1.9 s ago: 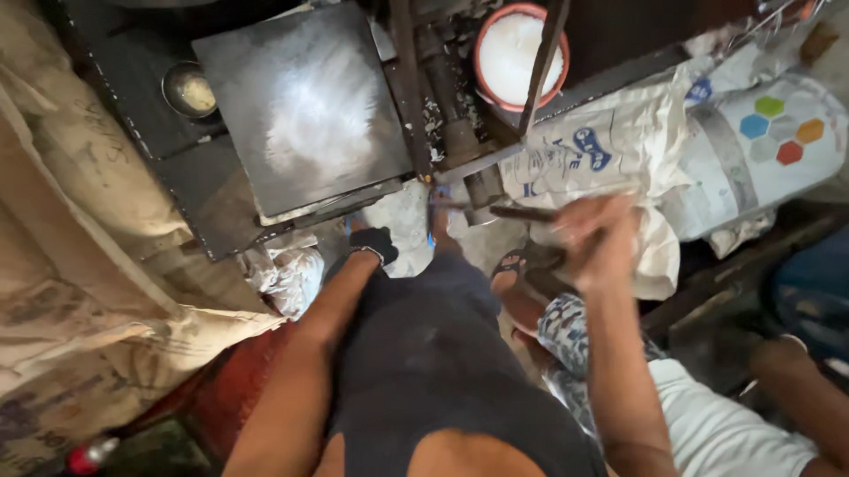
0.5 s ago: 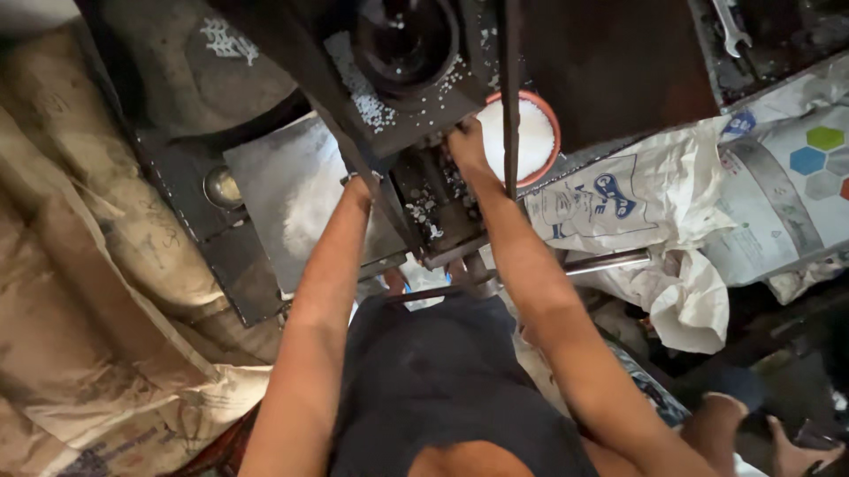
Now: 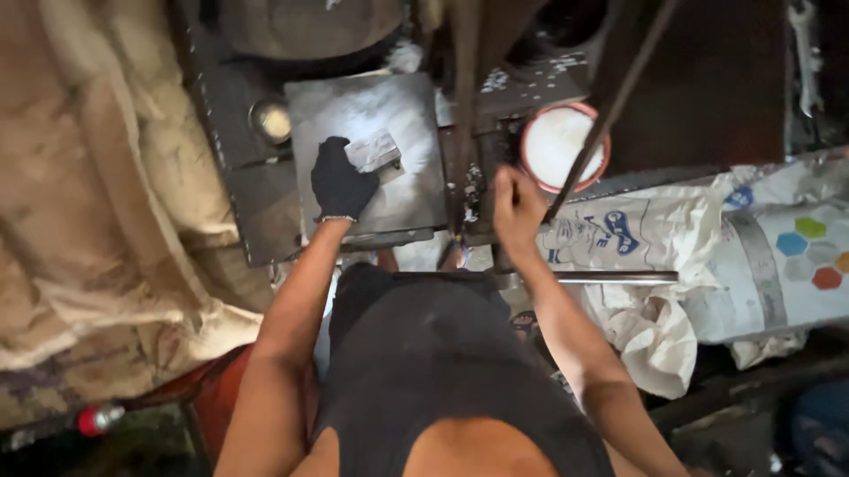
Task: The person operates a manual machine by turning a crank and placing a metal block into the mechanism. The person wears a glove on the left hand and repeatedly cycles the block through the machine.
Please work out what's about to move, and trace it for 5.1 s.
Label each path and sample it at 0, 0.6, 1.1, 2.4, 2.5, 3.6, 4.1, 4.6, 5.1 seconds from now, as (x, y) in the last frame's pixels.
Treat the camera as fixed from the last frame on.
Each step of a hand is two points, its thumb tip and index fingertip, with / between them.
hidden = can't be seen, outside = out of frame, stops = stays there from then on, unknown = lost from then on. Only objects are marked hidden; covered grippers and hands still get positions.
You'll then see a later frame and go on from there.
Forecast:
metal mold block with pins: (374, 151) (337, 181) (345, 174) (342, 184) (343, 183) (401, 190) (398, 189) (342, 182) (350, 181)
left hand: (370, 168)/(348, 139) (308, 240)/(308, 231) (386, 211)/(371, 187) (361, 215)/(336, 156) (363, 209)/(341, 158) (401, 215)/(404, 160) (400, 212)/(400, 162) (341, 190)/(336, 141) (327, 150)/(333, 152)
right hand: (499, 176)/(496, 171) (329, 213)/(369, 165) (394, 231)/(402, 209) (487, 198)/(491, 194) (488, 197)/(492, 193) (492, 204)/(495, 203) (492, 204)/(496, 200) (431, 228)/(432, 222) (365, 189)/(365, 193)

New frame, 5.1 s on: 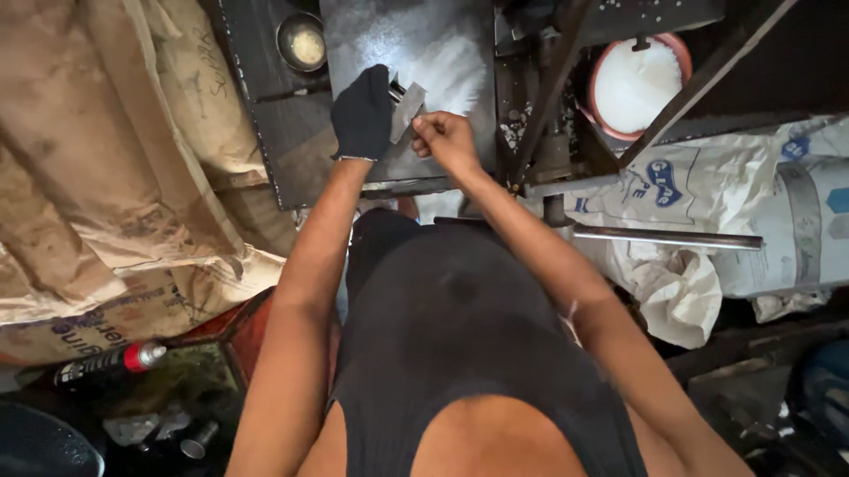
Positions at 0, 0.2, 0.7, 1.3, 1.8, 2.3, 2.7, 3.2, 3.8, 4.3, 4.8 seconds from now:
metal mold block with pins: (403, 109) (403, 107) (397, 111) (380, 103) (382, 116) (401, 126) (401, 126) (401, 126) (402, 95) (498, 36) (515, 20)
small flat metal plate: hidden hidden hidden hidden hidden hidden (496, 74) (433, 121) hidden hidden hidden
small white molded plastic piece: hidden (416, 121) (428, 141) hidden hidden hidden hidden hidden hidden hidden hidden
left hand: (380, 70)/(384, 73) (379, 69)/(381, 69) (366, 82)/(370, 77) (408, 139)/(352, 95) (397, 141)/(373, 131) (516, 63)/(500, 29) (495, 86)/(482, 66) (375, 156)/(360, 137) (412, 126)/(384, 88) (493, 68)/(478, 17) (515, 52)/(502, 23)
right hand: (416, 119)/(414, 124) (426, 127)/(422, 130) (445, 147)/(440, 149) (415, 68)/(382, 21) (415, 122)/(401, 101) (577, 131)/(578, 138) (565, 137)/(568, 139) (424, 141)/(455, 93) (461, 154)/(457, 142) (581, 133)/(586, 130) (578, 142)/(582, 137)

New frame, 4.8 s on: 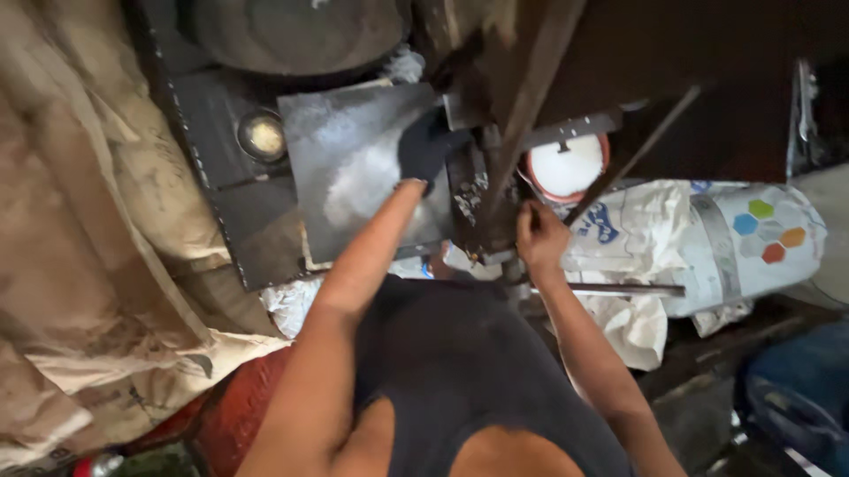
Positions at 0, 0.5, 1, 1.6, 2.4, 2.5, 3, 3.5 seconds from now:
steel crank handle bar: (515, 285) (515, 285) (519, 295) (516, 283) (531, 280) (536, 288) (544, 310) (544, 310)
metal mold block with pins: (460, 111) (462, 126) (463, 140) stops
left hand: (464, 134)/(450, 111) (475, 126)/(468, 115) (391, 233)/(394, 232) (424, 312)/(413, 304) (433, 327)/(421, 324) (436, 328)/(425, 325) (463, 262)/(463, 234) (474, 195)/(480, 198)
right hand: (527, 206)/(530, 201) (535, 201)/(537, 197) (551, 277)/(559, 263) (660, 268)/(636, 249) (649, 203)/(633, 202) (653, 205)/(638, 202) (795, 196)/(802, 185) unknown

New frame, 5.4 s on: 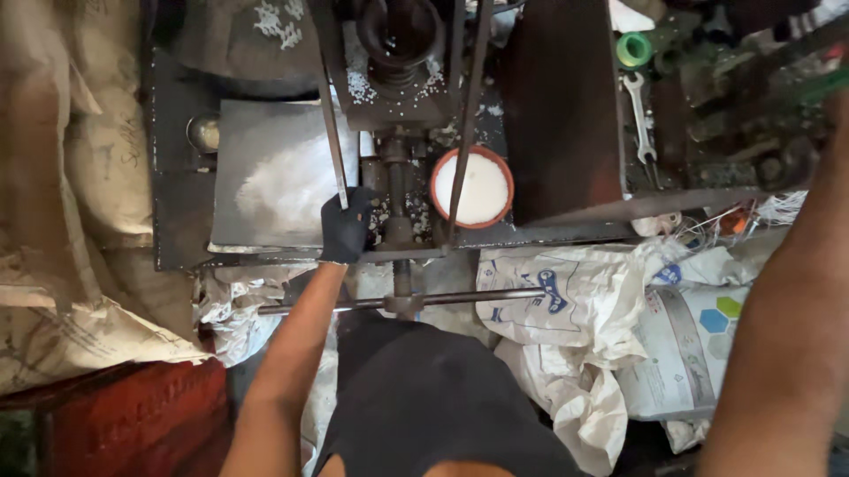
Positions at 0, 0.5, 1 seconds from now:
left hand: (365, 191)/(373, 196) (360, 204)/(360, 200) (317, 331)/(301, 320)

